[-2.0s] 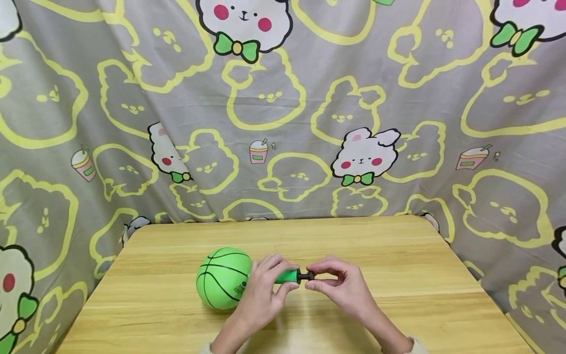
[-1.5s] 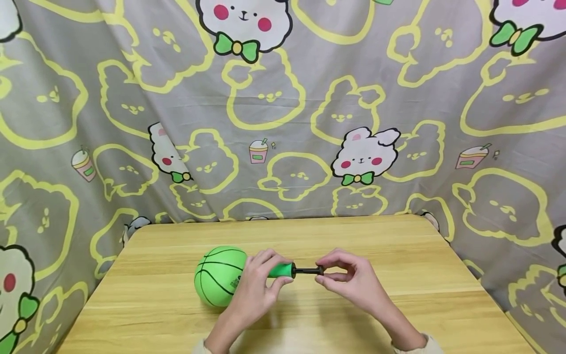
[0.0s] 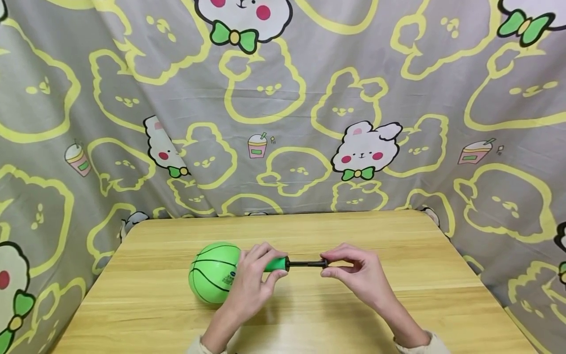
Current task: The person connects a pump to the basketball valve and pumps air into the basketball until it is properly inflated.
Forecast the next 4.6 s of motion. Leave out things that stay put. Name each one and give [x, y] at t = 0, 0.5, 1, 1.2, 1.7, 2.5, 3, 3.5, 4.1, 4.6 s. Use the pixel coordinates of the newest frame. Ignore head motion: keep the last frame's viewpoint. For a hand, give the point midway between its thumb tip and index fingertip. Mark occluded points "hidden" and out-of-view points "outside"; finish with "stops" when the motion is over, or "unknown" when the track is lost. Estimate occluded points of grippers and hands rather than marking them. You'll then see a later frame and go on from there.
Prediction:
green and black hand pump: [280, 264] [290, 272] [291, 270] [286, 267] [279, 262] [278, 261] [283, 264] [288, 270] [292, 272] [283, 265]
left hand: [289, 267] [298, 275] [299, 275] [295, 272] [287, 266] [288, 263] [293, 268] [299, 273] [300, 277] [290, 269]
right hand: [324, 266] [309, 275] [310, 276] [316, 273] [336, 268] [339, 265] [329, 267] [315, 274] [312, 278] [331, 271]

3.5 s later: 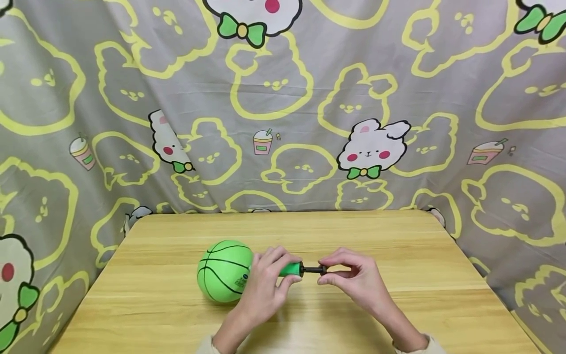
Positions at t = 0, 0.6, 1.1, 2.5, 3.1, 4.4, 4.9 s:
green and black hand pump: [294, 269] [298, 271] [288, 264] [288, 263] [293, 268] [292, 266] [285, 260]
left hand: [304, 273] [306, 276] [296, 268] [298, 266] [304, 271] [299, 270] [293, 265]
right hand: [321, 274] [318, 278] [337, 271] [342, 268] [328, 273] [334, 271] [349, 266]

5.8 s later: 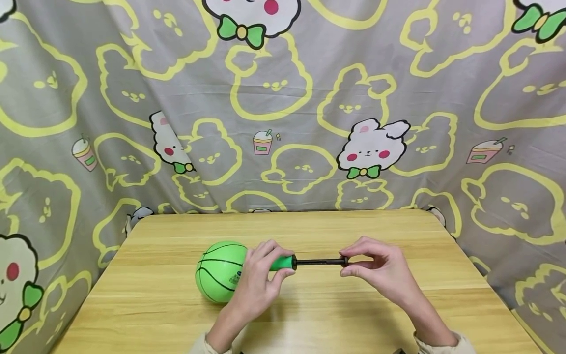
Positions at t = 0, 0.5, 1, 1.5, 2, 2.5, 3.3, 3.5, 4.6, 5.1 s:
green and black hand pump: [287, 263] [291, 265] [294, 269] [299, 272] [297, 270] [289, 263] [286, 261] [288, 261] [298, 273] [298, 271]
left hand: [297, 266] [301, 269] [305, 273] [308, 275] [306, 274] [297, 267] [295, 265] [297, 265] [308, 276] [306, 275]
right hand: [345, 267] [333, 270] [322, 273] [317, 276] [319, 276] [338, 269] [350, 266] [346, 266] [317, 277] [318, 276]

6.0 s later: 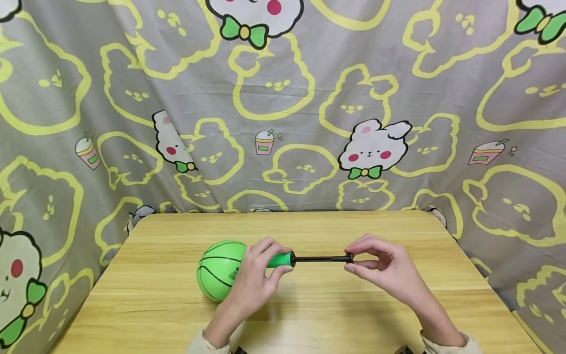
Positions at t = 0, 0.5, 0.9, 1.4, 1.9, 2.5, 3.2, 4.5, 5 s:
green and black hand pump: [286, 260] [285, 260] [289, 263] [295, 268] [298, 271] [294, 266] [285, 259] [296, 269] [299, 271]
left hand: [294, 264] [294, 264] [299, 267] [304, 273] [308, 276] [302, 271] [293, 263] [306, 274] [308, 276]
right hand: [349, 265] [348, 266] [338, 268] [323, 273] [316, 276] [329, 273] [350, 264] [320, 275] [317, 277]

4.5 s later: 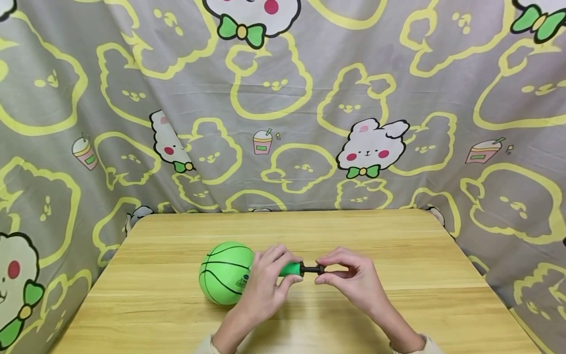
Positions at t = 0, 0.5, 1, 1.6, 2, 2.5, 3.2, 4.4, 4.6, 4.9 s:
green and black hand pump: [294, 268] [297, 270] [287, 262] [282, 258] [284, 260] [292, 268] [298, 272] [283, 260] [286, 262] [293, 269]
left hand: [305, 273] [306, 276] [295, 266] [290, 263] [293, 264] [301, 272] [306, 276] [291, 264] [295, 267] [302, 273]
right hand: [319, 274] [316, 276] [333, 269] [347, 264] [338, 265] [322, 273] [319, 278] [339, 266] [331, 268] [320, 274]

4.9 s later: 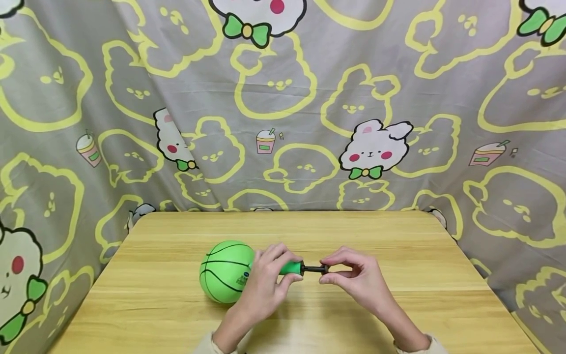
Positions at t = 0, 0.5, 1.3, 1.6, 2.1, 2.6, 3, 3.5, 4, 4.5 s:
green and black hand pump: [295, 268] [300, 273] [286, 261] [284, 259] [286, 259] [293, 266] [297, 271] [297, 269] [291, 264] [291, 262]
left hand: [304, 272] [309, 277] [295, 266] [293, 263] [294, 263] [303, 270] [307, 276] [306, 273] [300, 268] [299, 266]
right hand: [323, 274] [320, 279] [344, 271] [348, 267] [342, 267] [324, 273] [315, 277] [330, 276] [351, 271] [357, 268]

